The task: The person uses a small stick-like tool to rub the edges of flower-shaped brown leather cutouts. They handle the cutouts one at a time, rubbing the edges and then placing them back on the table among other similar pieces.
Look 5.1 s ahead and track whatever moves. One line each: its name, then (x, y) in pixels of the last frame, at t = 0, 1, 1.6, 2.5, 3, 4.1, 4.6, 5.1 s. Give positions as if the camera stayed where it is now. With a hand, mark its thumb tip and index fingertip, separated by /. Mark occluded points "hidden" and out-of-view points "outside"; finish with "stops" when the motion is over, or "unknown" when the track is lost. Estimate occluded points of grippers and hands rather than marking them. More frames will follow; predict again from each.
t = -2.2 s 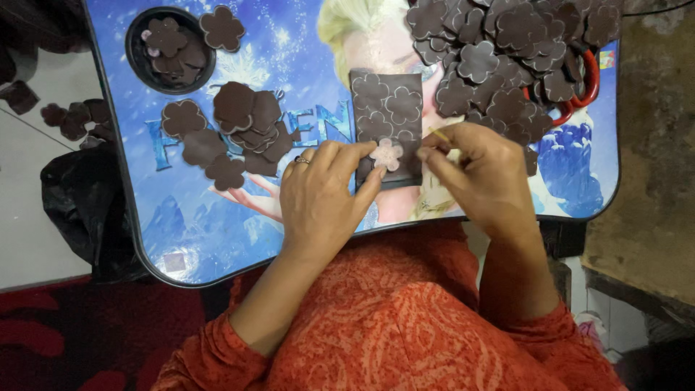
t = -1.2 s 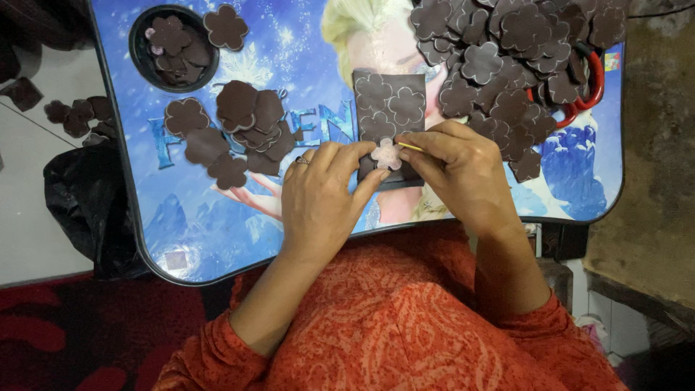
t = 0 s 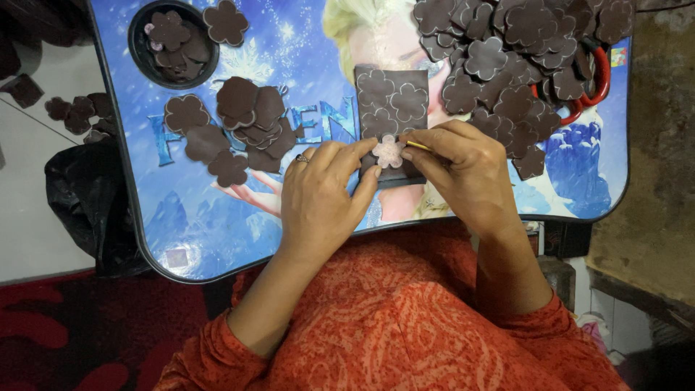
thin yellow stick tool: (418, 144) (414, 145) (479, 149) (442, 128) stops
left hand: (374, 169)/(372, 143) (384, 170)/(379, 139) (373, 186)/(391, 149) (374, 184)/(392, 143) (385, 175)/(366, 141) (383, 169)/(369, 143) stops
right hand: (407, 153)/(408, 133) (408, 152)/(409, 134) (468, 138)/(447, 137) (415, 151)/(411, 134) (410, 158)/(414, 135) (411, 157)/(411, 138) (406, 153)/(411, 139) (405, 153)/(409, 140)

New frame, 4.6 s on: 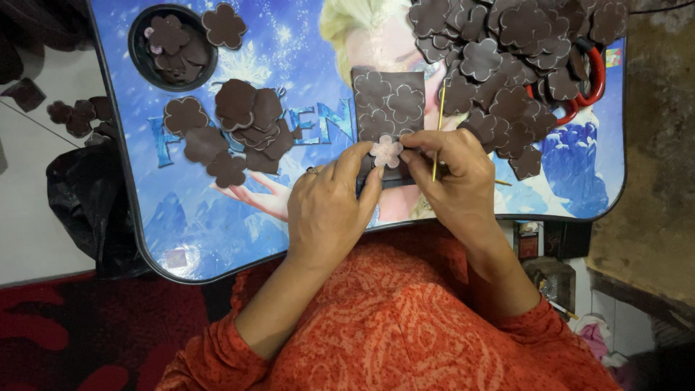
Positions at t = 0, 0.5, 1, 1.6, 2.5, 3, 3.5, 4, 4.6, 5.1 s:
thin yellow stick tool: (439, 130) (437, 130) (436, 129) (452, 149) (452, 177) (455, 178) (455, 177) (456, 172) (441, 171) (441, 151)
left hand: (379, 171)/(365, 143) (379, 170)/(370, 144) (378, 172)/(386, 145) (379, 172)/(384, 152) (377, 162)/(382, 149) (379, 164)/(383, 150) (377, 167)/(384, 151) (374, 190)/(386, 152) (375, 191)/(386, 159) (375, 192)/(383, 152)
right hand: (404, 153)/(408, 140) (403, 154)/(406, 141) (406, 153)/(408, 138) (454, 145)/(440, 132) (412, 172)/(407, 170) (414, 173)/(410, 173) (416, 169)/(410, 171) (419, 160)/(413, 162) (399, 161)/(397, 161) (411, 141)/(405, 144)

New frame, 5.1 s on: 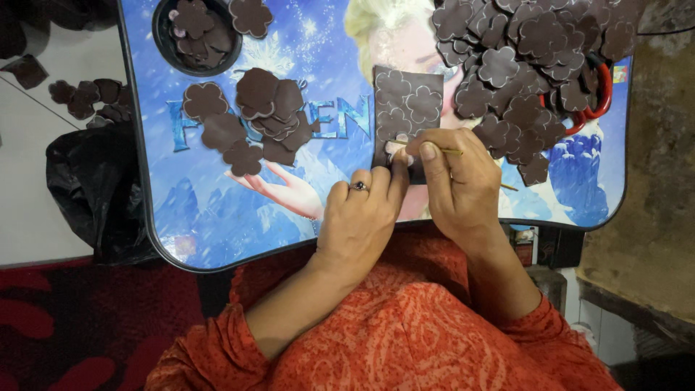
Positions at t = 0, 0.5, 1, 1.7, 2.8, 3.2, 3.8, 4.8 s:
thin yellow stick tool: (456, 153) (448, 146) (459, 140) (463, 145) (462, 146) (468, 147) (463, 162) (461, 170)
left hand: (384, 191)/(395, 151) (388, 191)/(394, 155) (388, 191)/(397, 153) (385, 191)/(399, 150) (384, 189)/(404, 145) (383, 188)/(402, 144) (386, 189)/(403, 145) (381, 170)/(404, 146)
right hand: (427, 142)/(420, 144) (431, 139)/(426, 142) (444, 133)/(437, 134) (448, 135)/(441, 140) (447, 139)/(442, 144) (455, 139)/(446, 144) (444, 153)/(441, 159) (439, 161)/(434, 167)

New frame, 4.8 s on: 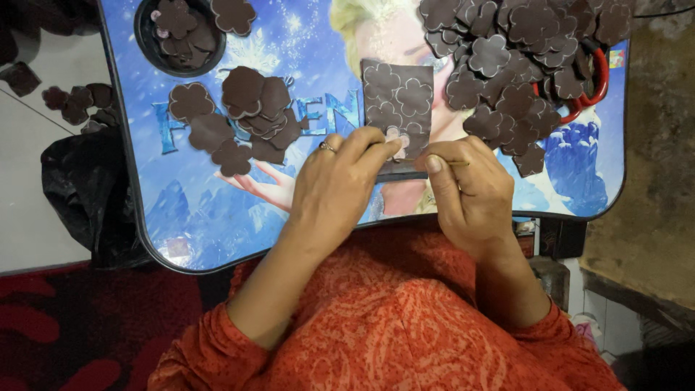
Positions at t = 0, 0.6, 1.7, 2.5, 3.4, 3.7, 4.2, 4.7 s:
pale pink flower template: (396, 141) (396, 142) (396, 142) (396, 142) (366, 126) (363, 125) (363, 123) (367, 128)
thin yellow stick tool: (454, 163) (450, 169) (451, 165) (462, 151) (438, 136) (455, 153) stops
left hand: (374, 165)/(396, 140) (381, 162)/(394, 143) (394, 158)/(393, 146) (393, 159)/(394, 145) (354, 132)/(347, 96) (349, 130)/(341, 97) (351, 130)/(343, 96) (352, 131)/(346, 101)
right hand: (432, 154)/(427, 160) (423, 161)/(420, 163) (431, 157)/(426, 165) (444, 141)/(437, 145) (418, 142)/(422, 130) (393, 152)/(407, 127) (393, 154)/(411, 129) (392, 152)/(413, 131)

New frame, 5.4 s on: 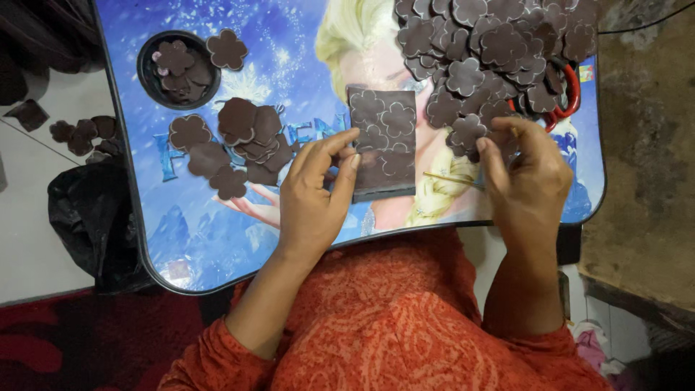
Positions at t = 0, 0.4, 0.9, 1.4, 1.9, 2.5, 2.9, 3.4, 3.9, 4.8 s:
pale pink flower template: (362, 161) (368, 164) (366, 177) (367, 178) hidden hidden hidden hidden hidden hidden
thin yellow stick tool: (475, 144) (492, 131) (485, 125) (472, 145) (458, 166) (443, 165) (436, 168) (434, 167) (435, 170) (440, 169)
brown leather flower cutout: (468, 134) (468, 132) (467, 132) (428, 164) (397, 160) (396, 169) stops
left hand: (355, 159)/(354, 131) (358, 163)/(359, 138) (355, 162)/(360, 139) (358, 164)/(364, 142) (392, 198)/(395, 177) (389, 205)/(394, 186) (391, 203)/(391, 191) stops
right hand: (481, 142)/(499, 126) (460, 143)/(482, 120) (459, 142)/(477, 108) (421, 162)/(427, 151) (501, 142)/(441, 152) (413, 164)/(415, 159) (408, 167)/(408, 160) stops

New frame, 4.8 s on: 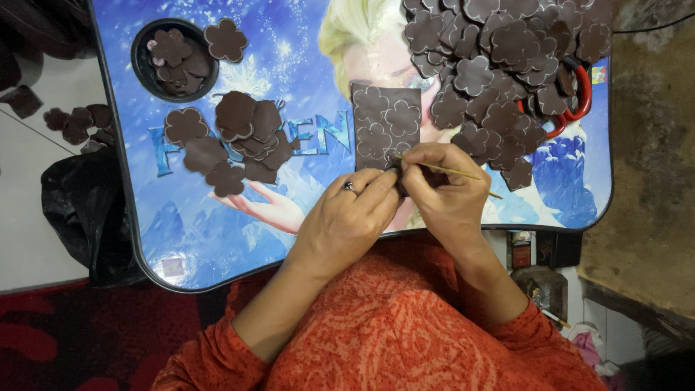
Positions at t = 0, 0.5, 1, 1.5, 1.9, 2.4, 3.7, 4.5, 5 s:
pale pink flower template: hidden hidden (366, 195) (368, 198) (375, 201) (372, 195) (375, 207) (400, 201) (412, 167)
thin yellow stick tool: (443, 169) (450, 171) (414, 167) (416, 183) (417, 195) (418, 211) (391, 231) (433, 230) (448, 174)
rectangular brown leather sheet with traced flowers: (387, 139) (387, 139) (387, 139) (387, 139) (387, 139) (389, 141) (386, 128) (389, 155) (393, 154)
brown leather flower cutout: (396, 171) (401, 168) (402, 170) (537, 108) hidden hidden hidden hidden hidden
brown leather flower cutout: (236, 112) (236, 112) (236, 112) (236, 112) (236, 112) (239, 114) (234, 115) (380, 167) (391, 178)
left hand: (392, 205)/(393, 192) (390, 203)/(395, 181) (363, 193)/(356, 169) (366, 194)/(361, 185) (368, 200)/(363, 195) (267, 140)/(241, 109) (211, 112)/(207, 101) (369, 173)/(365, 146) (388, 199)/(379, 155)
right hand: (411, 164)/(412, 158) (472, 169)/(443, 157) (395, 183)/(410, 157) (523, 128)/(531, 113) (393, 208)/(377, 176) (379, 197)/(377, 184) (380, 210)/(384, 200) (409, 211)/(409, 198) (424, 170)/(429, 152)

